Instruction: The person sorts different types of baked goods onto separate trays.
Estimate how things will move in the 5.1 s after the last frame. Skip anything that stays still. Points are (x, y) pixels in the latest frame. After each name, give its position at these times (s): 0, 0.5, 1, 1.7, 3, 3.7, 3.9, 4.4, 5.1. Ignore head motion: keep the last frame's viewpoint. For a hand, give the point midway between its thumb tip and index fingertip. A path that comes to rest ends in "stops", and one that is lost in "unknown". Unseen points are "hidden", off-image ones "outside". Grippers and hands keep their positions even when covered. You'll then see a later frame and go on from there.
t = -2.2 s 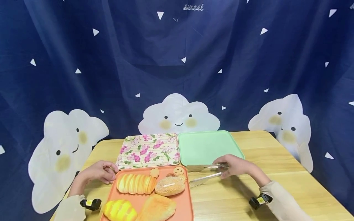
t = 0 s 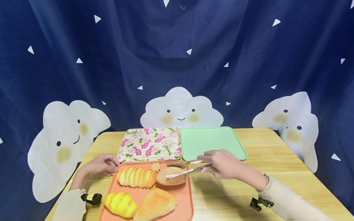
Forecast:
metal tongs: (191, 168) (211, 138) (232, 127) (237, 130) (238, 134) (222, 130) (209, 137) (187, 164) (180, 187)
oval brown bread roll: (171, 176) (194, 139) (220, 125) (226, 131) stops
right hand: (197, 167) (218, 140) (242, 134) (246, 136) (245, 139) (230, 134) (218, 139) (195, 164) (188, 183)

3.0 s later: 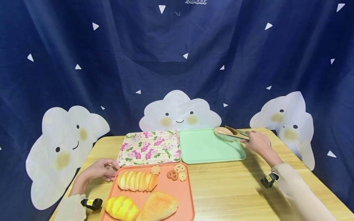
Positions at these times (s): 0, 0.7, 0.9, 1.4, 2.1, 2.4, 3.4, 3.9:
metal tongs: (236, 134) (220, 131) (208, 138) (186, 165) (180, 188) (180, 190) (185, 183) (187, 185)
triangular golden bread: (158, 206) (158, 206) (158, 206) (158, 206) (158, 206) (158, 206) (162, 200) (161, 202)
right hand: (243, 139) (228, 135) (217, 140) (194, 164) (188, 184) (188, 187) (195, 185) (194, 182)

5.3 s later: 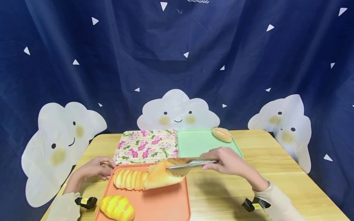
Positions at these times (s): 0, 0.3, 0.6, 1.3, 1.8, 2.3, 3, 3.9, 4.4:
metal tongs: (192, 163) (204, 143) (213, 133) (221, 132) (220, 135) (220, 135) (220, 136) (215, 130) (189, 131)
triangular golden bread: (164, 174) (179, 146) (192, 132) (204, 132) (205, 135) stops
right hand: (201, 166) (212, 146) (220, 137) (227, 135) (227, 138) (227, 138) (228, 137) (221, 135) (197, 136)

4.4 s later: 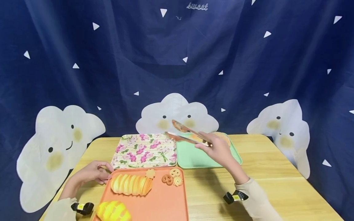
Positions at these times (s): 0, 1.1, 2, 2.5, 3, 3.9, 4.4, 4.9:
metal tongs: (188, 134) (155, 174) (153, 181) (152, 180) (159, 167) (203, 134) (204, 138) (207, 142)
long ridged orange-striped bread: (132, 185) (132, 185) (132, 185) (129, 186) (132, 172) (183, 130) (186, 137) (189, 143)
right hand: (196, 140) (163, 175) (161, 183) (159, 183) (166, 169) (208, 139) (209, 141) (212, 146)

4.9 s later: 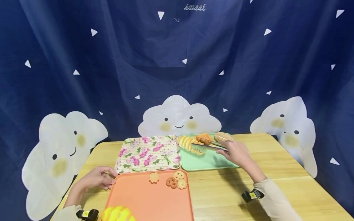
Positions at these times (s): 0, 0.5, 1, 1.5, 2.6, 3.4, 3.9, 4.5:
metal tongs: (211, 144) (212, 144) (212, 144) (212, 143) (151, 184) (143, 210) (149, 200) (149, 199)
yellow croissant: (118, 215) (118, 215) (118, 215) (118, 215) (118, 215) (119, 216) (123, 211) (125, 211)
right hand: (216, 147) (217, 148) (218, 147) (218, 145) (159, 182) (151, 209) (154, 200) (159, 199)

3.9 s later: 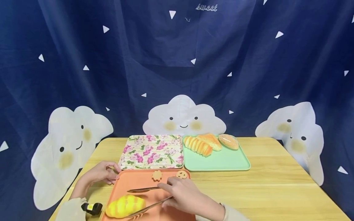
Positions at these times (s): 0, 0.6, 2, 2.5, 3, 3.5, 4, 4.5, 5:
metal tongs: (152, 198) (152, 197) (189, 154) (216, 143) (232, 143) (240, 147) (243, 150) stops
yellow croissant: (126, 207) (127, 207) (165, 158) (195, 146) (212, 148) (219, 152) (222, 155) stops
right hand: (157, 199) (162, 198) (197, 154) (222, 142) (240, 141) (249, 146) (251, 148) (250, 150) (252, 152)

